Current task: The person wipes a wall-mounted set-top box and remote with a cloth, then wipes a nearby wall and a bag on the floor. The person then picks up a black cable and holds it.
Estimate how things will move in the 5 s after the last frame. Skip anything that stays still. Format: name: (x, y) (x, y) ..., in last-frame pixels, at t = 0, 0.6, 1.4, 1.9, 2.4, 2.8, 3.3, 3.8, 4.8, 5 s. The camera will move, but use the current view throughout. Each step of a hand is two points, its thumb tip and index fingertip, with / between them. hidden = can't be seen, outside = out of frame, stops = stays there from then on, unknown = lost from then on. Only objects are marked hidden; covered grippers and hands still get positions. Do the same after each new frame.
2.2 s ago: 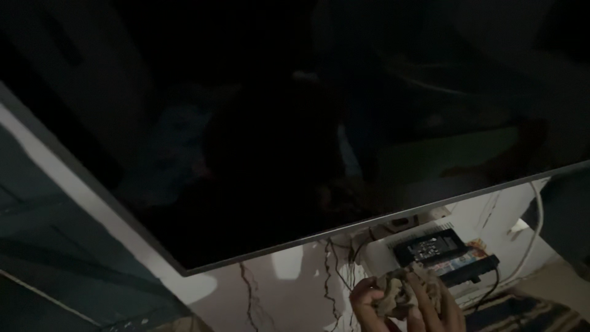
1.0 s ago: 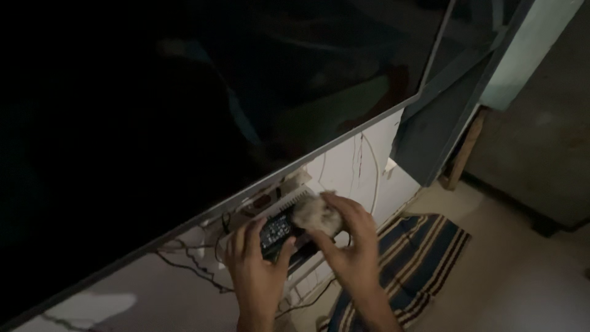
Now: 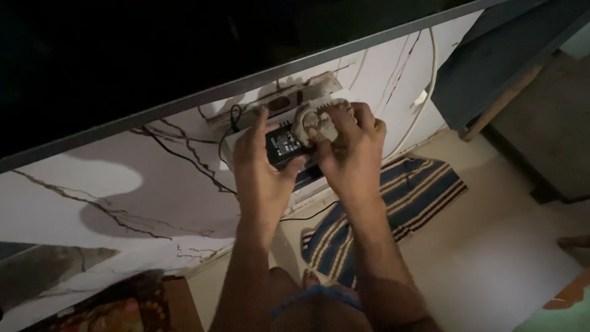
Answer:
crumpled beige cloth: (320, 121) (304, 119) (404, 128) (380, 146) (321, 141) (307, 144) (316, 138) (341, 116) (360, 110) (378, 107)
black power adapter: (291, 142) (283, 149) (303, 133) (286, 112) (288, 111) (287, 111) (287, 114) (289, 111) stops
left hand: (300, 160)/(263, 110) (302, 155)/(263, 111) (303, 159)/(276, 117) (287, 134)/(260, 99) (287, 136)/(265, 97) (285, 135)/(265, 98) (288, 134)/(262, 96) (289, 134)/(265, 100) (287, 134)/(260, 102) (289, 134)/(260, 100)
right hand: (319, 138)/(326, 110) (311, 148)/(305, 112) (395, 135)/(403, 123) (373, 152)/(396, 129) (299, 152)/(331, 121) (294, 159)/(313, 126) (305, 159)/(316, 132) (327, 132)/(340, 105) (349, 116)/(367, 94) (371, 111)/(389, 94)

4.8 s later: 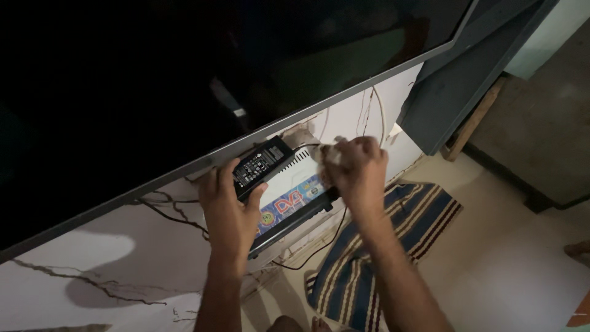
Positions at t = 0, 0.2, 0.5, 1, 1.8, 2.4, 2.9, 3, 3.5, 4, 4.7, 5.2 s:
crumpled beige cloth: (330, 156) (344, 151) (342, 154) (314, 170) (300, 150) (283, 167) (268, 187) (264, 188) (281, 195) (302, 188) (333, 188) (400, 187)
black power adapter: (261, 166) (261, 164) (260, 162) (260, 163) (251, 157) (251, 158) (251, 159) (250, 160) (261, 163) (269, 178) (264, 173) (270, 176)
left hand: (265, 187)/(236, 161) (267, 186)/(236, 160) (266, 184)/(236, 158) (267, 184)/(237, 159) (260, 174)/(223, 148) (255, 175)/(227, 153) (254, 176)/(229, 152) (253, 175)/(227, 152) (265, 182)/(235, 154) (275, 197)/(240, 176) (269, 193)/(240, 170) (273, 197)/(246, 170)
right hand: (321, 162)/(333, 141) (339, 155)/(352, 140) (338, 157)/(347, 141) (313, 186)/(328, 144) (299, 161)/(308, 134) (279, 174)/(291, 150) (263, 193)/(269, 171) (256, 194)/(265, 174) (279, 207)/(286, 177) (289, 202)/(305, 178) (340, 190)/(349, 177) (414, 187)/(411, 177)

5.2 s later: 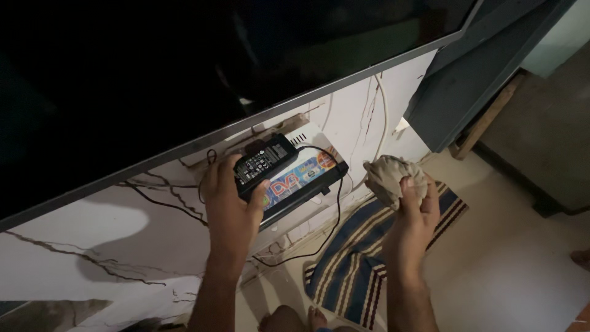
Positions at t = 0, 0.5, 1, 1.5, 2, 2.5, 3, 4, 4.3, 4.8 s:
crumpled beige cloth: (395, 181) (384, 178) (306, 186) (254, 185) (255, 201) (274, 180) (251, 226) (316, 171) (303, 174) (300, 175)
black power adapter: (264, 163) (264, 161) (256, 153) (233, 153) (252, 148) (258, 144) (270, 140) (251, 154) (253, 160) (248, 164)
left hand: (266, 185)/(240, 156) (265, 182)/(241, 153) (261, 173)/(232, 142) (239, 170)/(206, 138) (255, 166)/(223, 132) (261, 164)/(229, 132) (272, 160)/(239, 131) (254, 170)/(228, 144) (257, 178)/(234, 151) (240, 185)/(218, 155)
right hand: (410, 182)/(408, 172) (396, 180)/(399, 165) (307, 194)/(322, 170) (245, 209)/(258, 168) (239, 222)/(248, 182) (266, 192)/(283, 153) (246, 227)/(241, 196) (303, 186)/(334, 150) (292, 187)/(320, 153) (289, 191)/(318, 156)

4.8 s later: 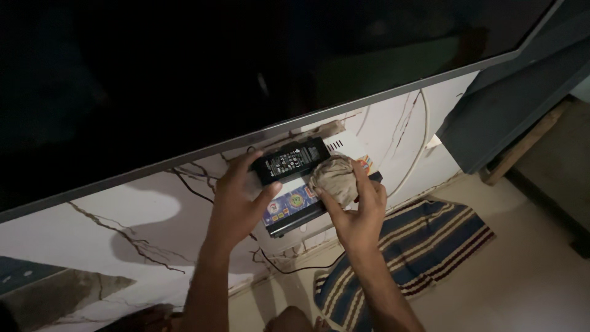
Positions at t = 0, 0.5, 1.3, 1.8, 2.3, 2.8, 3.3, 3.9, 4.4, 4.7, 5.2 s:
crumpled beige cloth: (336, 180) (343, 185) (319, 190) (319, 191) (319, 191) (318, 192) (275, 202) (247, 185) (250, 194) (284, 204) (307, 195)
black power adapter: (290, 162) (294, 164) (296, 165) (295, 164) (307, 161) stops
left hand: (278, 182)/(260, 151) (276, 190)/(258, 159) (273, 192)/(259, 163) (274, 197)/(258, 165) (286, 192)/(269, 162) (263, 182)/(262, 162) (253, 189)/(247, 167) (232, 195)/(236, 172) (236, 199)/(239, 173) (257, 191)/(246, 171) (286, 178)/(280, 160)
right hand: (322, 194)/(356, 163) (326, 196)/(362, 163) (311, 204)/(331, 167) (311, 205)/(332, 169) (311, 205)/(331, 169) (311, 206)/(332, 168) (288, 229)/(285, 190) (261, 211)/(251, 168) (271, 221)/(260, 182) (300, 233)/(297, 188) (308, 222)/(322, 180)

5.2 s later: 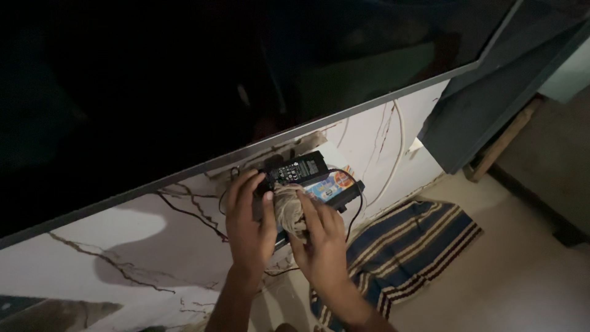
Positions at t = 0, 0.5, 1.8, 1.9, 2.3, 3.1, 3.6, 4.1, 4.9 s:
crumpled beige cloth: (289, 208) (288, 212) (289, 218) (301, 214) (333, 197) (332, 197) (335, 198) (347, 199) (315, 153)
black power adapter: (291, 172) (290, 173) (288, 181) (289, 180) (287, 178) (301, 181) stops
left hand: (267, 193)/(260, 175) (264, 194)/(261, 177) (266, 197)/(260, 180) (267, 196)/(260, 179) (270, 195)/(260, 178) (299, 202)/(273, 186) (296, 200)/(275, 181) (304, 197)/(274, 181) (317, 188)/(285, 167)
right hand: (293, 235)/(303, 192) (285, 230)/(300, 193) (290, 238)/(301, 205) (302, 236)/(313, 201) (329, 218)/(341, 178) (326, 204)/(346, 173) (325, 200)/(337, 179) (342, 198)/(333, 184) (312, 162)/(307, 138)

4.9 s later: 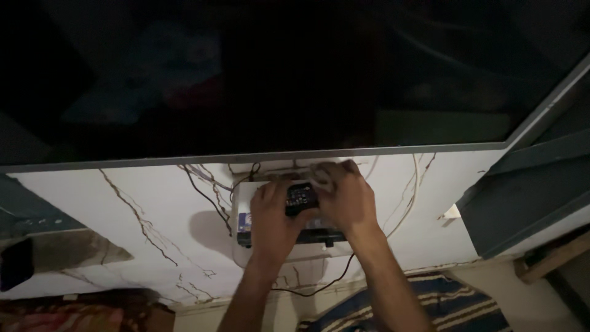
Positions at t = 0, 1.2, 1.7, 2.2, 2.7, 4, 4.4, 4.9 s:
crumpled beige cloth: (323, 179) (352, 199) (343, 187) (341, 186) (337, 186) (322, 191) (329, 195) (325, 195)
black power adapter: (301, 197) (325, 195) (319, 194) (317, 194) (318, 195) (277, 197) (303, 198) (283, 203)
left hand: (315, 212)/(292, 183) (335, 212)/(319, 175) (332, 211)/(318, 177) (330, 210)/(319, 176) (325, 212)/(319, 174) (319, 210)/(319, 188) (305, 216)/(293, 184) (275, 238)/(260, 216)
right hand: (317, 186)/(320, 164) (348, 205)/(346, 179) (335, 179)/(339, 167) (333, 173)/(337, 158) (333, 181)/(341, 162) (322, 202)/(326, 175) stops

